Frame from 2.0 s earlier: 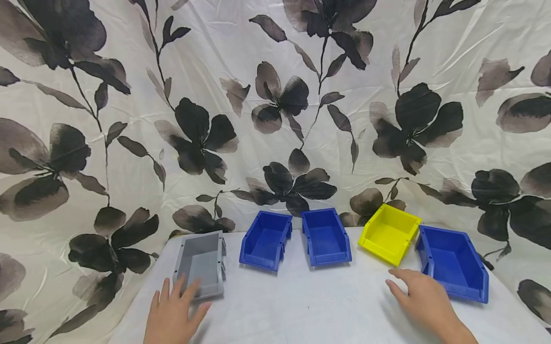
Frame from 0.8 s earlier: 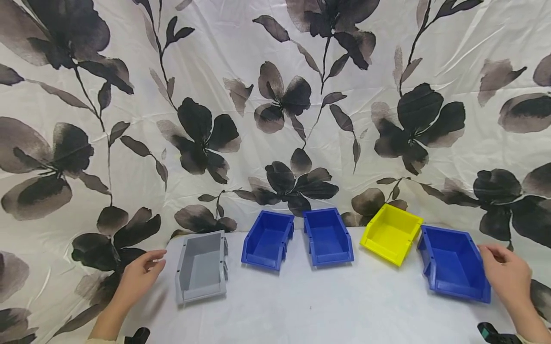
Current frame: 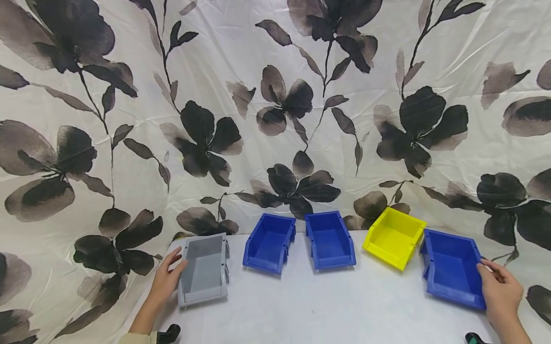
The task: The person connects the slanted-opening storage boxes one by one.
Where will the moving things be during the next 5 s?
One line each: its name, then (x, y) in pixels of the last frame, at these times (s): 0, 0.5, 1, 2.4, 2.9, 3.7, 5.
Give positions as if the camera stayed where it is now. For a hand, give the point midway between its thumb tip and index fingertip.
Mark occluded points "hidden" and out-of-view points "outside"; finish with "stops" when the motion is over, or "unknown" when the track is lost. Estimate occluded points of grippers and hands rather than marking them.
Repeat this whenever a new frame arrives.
gray storage bin: (204, 269) (204, 269) (205, 269) (215, 281) (233, 291) (244, 300) (247, 302)
left hand: (178, 252) (181, 251) (184, 251) (192, 258) (209, 267) (220, 280) (224, 281)
right hand: (470, 261) (470, 259) (471, 259) (473, 259) (471, 258) (465, 249) unknown

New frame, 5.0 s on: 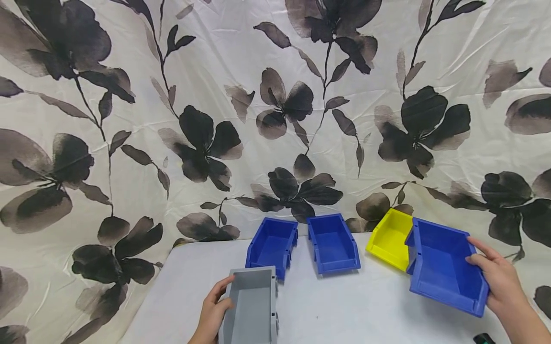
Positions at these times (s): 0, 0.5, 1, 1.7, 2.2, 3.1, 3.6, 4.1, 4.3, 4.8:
blue storage bin: hidden (386, 265) (335, 278) (313, 291) (307, 295) stops

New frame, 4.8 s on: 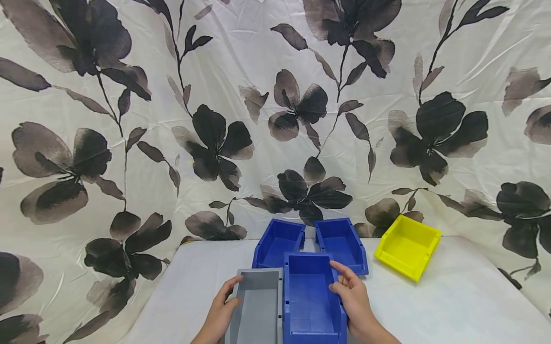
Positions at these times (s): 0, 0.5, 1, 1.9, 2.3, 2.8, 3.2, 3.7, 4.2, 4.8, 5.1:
right hand: (322, 272) (322, 273) (318, 272) (283, 272) (277, 281) (273, 282) (273, 284) unknown

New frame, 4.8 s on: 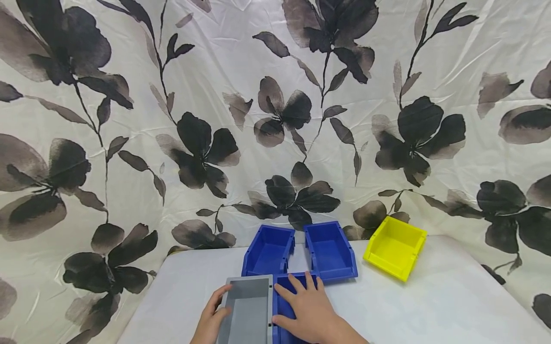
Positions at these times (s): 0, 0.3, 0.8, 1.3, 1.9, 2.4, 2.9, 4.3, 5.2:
yellow storage bin: (395, 248) (395, 248) (395, 248) (395, 248) (395, 248) (395, 249) (395, 248) (395, 256) (365, 287)
right hand: (264, 299) (271, 292) (342, 254) (389, 232) (414, 237) (413, 239) (411, 240) (404, 241) (374, 263)

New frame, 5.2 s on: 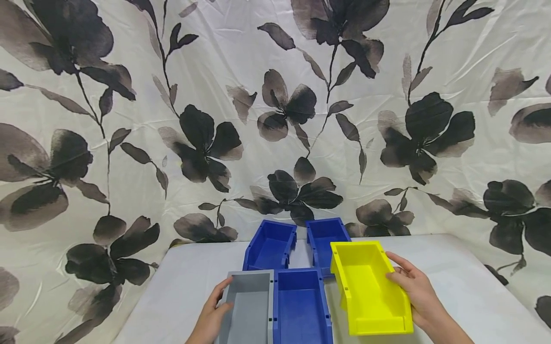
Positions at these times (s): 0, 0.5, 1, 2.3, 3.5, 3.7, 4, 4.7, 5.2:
yellow storage bin: (369, 288) (363, 294) (361, 296) (354, 301) (356, 303) (356, 304) stops
right hand: (376, 262) (370, 267) (367, 269) (330, 266) (317, 270) (316, 270) (315, 271) (314, 283) (314, 283)

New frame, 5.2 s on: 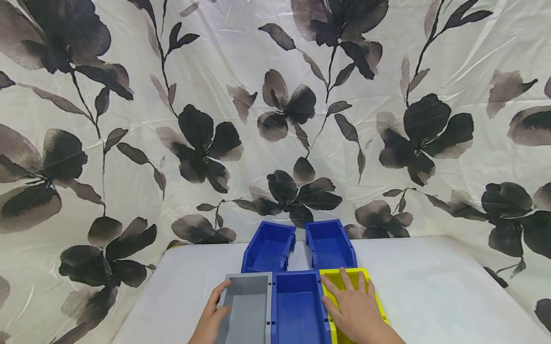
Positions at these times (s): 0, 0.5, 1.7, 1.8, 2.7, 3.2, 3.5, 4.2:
blue storage bin: (331, 246) (331, 246) (331, 246) (331, 246) (333, 247) (348, 250) (372, 251) (404, 257)
right hand: (313, 284) (321, 281) (342, 230) (341, 231) (338, 234) (354, 236) (376, 235) (404, 237)

